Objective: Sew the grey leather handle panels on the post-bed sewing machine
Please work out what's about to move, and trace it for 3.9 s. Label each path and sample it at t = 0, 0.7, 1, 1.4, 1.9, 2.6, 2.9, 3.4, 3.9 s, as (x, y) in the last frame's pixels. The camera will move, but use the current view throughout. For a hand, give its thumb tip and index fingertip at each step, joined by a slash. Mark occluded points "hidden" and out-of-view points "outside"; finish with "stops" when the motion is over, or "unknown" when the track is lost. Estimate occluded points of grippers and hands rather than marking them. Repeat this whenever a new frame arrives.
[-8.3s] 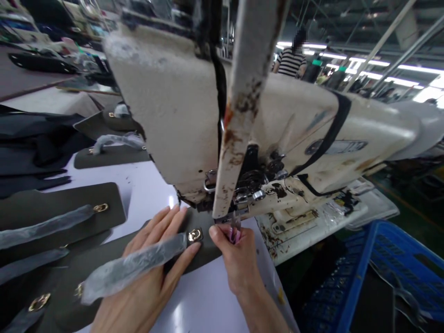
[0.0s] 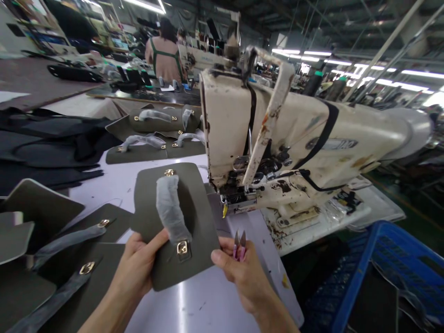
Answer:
pink thread snips: (239, 247) (241, 221) (238, 229) (235, 246) (234, 275) (253, 324) outside outside (275, 323)
grey leather handle panel: (173, 222) (185, 201) (181, 204) (174, 224) (161, 260) (170, 294) (166, 328) (166, 322) (168, 327)
left hand: (180, 230)/(161, 228) (194, 195)/(182, 192) (188, 199)/(179, 193) (169, 223)/(160, 219) (145, 276)/(133, 245) outside/(119, 324) unknown
right hand: (211, 254)/(202, 252) (219, 216)/(211, 233) (214, 225)/(207, 243) (207, 247)/(208, 247) (197, 284)/(197, 278) outside/(203, 289) outside/(201, 312) outside/(214, 329) outside/(219, 311)

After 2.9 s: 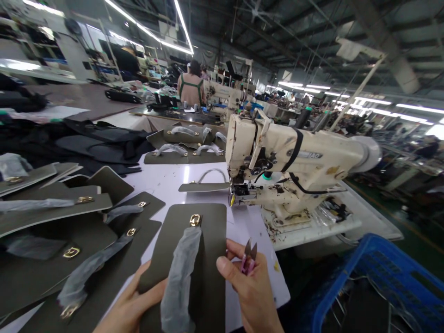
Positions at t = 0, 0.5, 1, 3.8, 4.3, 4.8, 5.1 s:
pink thread snips: (248, 259) (260, 255) (261, 249) hidden outside (185, 322) (210, 298)
grey leather handle panel: (186, 273) (187, 275) (188, 277) hidden outside (125, 275) (149, 267)
right hand: (219, 260)/(217, 242) (227, 258)/(226, 245) (229, 254)/(228, 242) unknown

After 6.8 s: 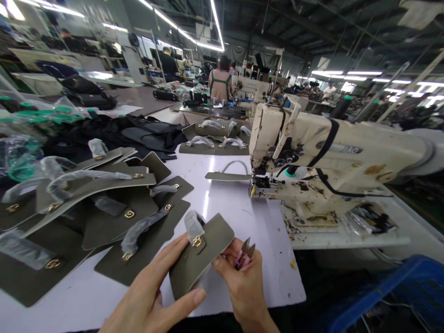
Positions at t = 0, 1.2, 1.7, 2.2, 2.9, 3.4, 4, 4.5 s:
pink thread snips: (245, 254) hidden hidden (192, 263) (223, 240) (228, 264) (236, 266) (232, 272)
grey leather handle panel: (200, 250) outside hidden outside (164, 264) (148, 274) (150, 277) (178, 302)
white backing sheet: hidden outside outside outside (183, 292) (187, 298) (193, 295) (204, 294)
left hand: (190, 295)/(184, 240) outside unknown

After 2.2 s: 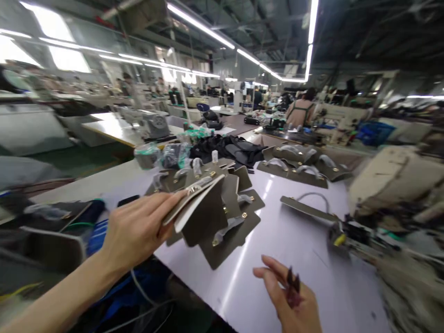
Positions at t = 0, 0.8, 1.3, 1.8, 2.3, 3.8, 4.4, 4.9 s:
pink thread snips: (293, 289) (330, 286) (346, 322) (352, 332) outside outside outside outside
grey leather handle panel: (194, 199) (274, 274) (273, 277) (265, 278) (285, 321) (229, 199) hidden hidden
white backing sheet: (196, 205) (298, 317) (316, 331) (312, 330) outside outside (325, 292) (309, 301)
left hand: (176, 214)/(187, 193) (272, 275)/(284, 267) unknown
right hand: (264, 270)/(263, 260) (314, 268)/(313, 299) (322, 298)/outside (327, 309)/outside (311, 308)/outside outside (380, 324)/(362, 306) outside

